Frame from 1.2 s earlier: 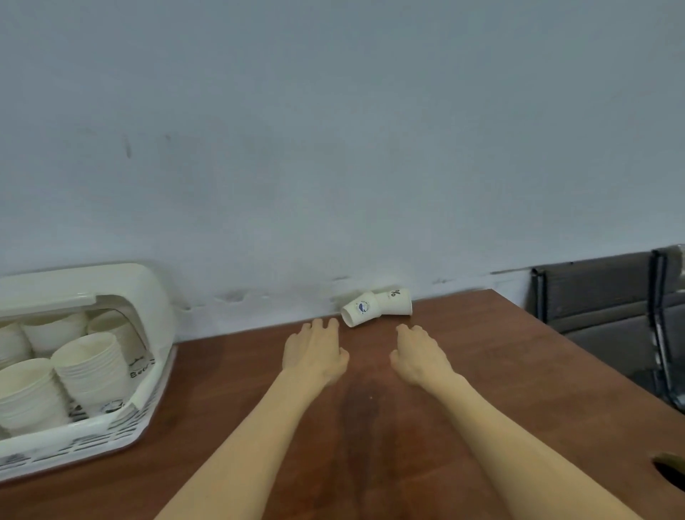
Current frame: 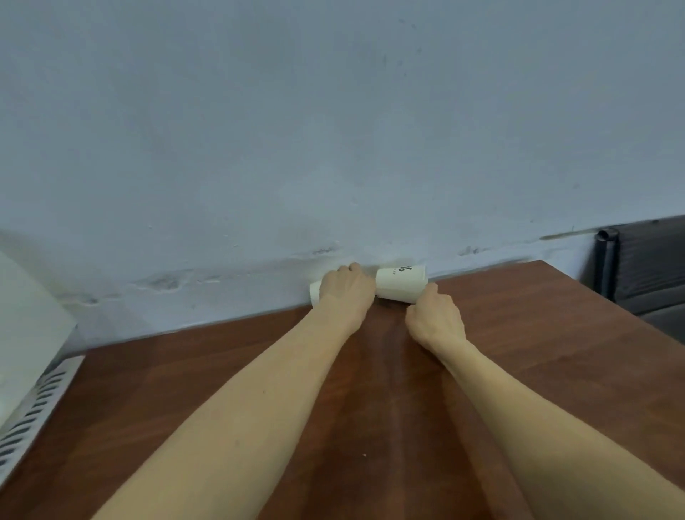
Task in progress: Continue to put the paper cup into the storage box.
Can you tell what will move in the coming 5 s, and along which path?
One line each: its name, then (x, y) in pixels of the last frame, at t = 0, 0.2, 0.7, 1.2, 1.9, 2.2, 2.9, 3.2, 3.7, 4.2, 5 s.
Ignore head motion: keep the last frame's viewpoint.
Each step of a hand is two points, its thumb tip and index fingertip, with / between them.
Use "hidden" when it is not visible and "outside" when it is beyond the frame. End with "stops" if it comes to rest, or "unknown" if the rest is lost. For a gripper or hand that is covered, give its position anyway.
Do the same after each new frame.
white paper cup with blue logo: (330, 292) (343, 291) (291, 302) outside hidden hidden outside outside outside outside outside
white paper cup with black print: (401, 283) (399, 281) (375, 297) (136, 347) outside outside outside stops
left hand: (350, 298)/(358, 281) (333, 290)/(343, 276) (281, 304)/(286, 276) outside unknown
right hand: (420, 306)/(428, 297) (419, 299)/(425, 289) (396, 294)/(389, 281) (152, 331)/(177, 335) unknown

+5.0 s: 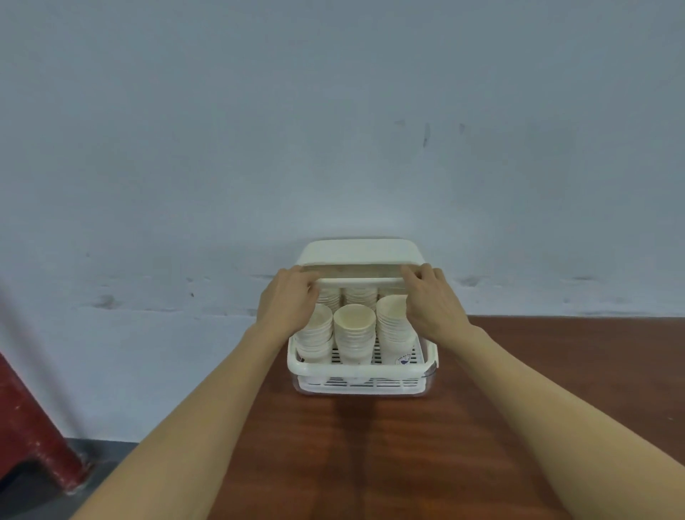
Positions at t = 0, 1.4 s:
clear storage box lid with white handle: (359, 278) (359, 342)
left hand: (314, 281)/(318, 284) (325, 368)/(316, 352)
right hand: (423, 296)/(407, 272) (415, 370)/(410, 353)

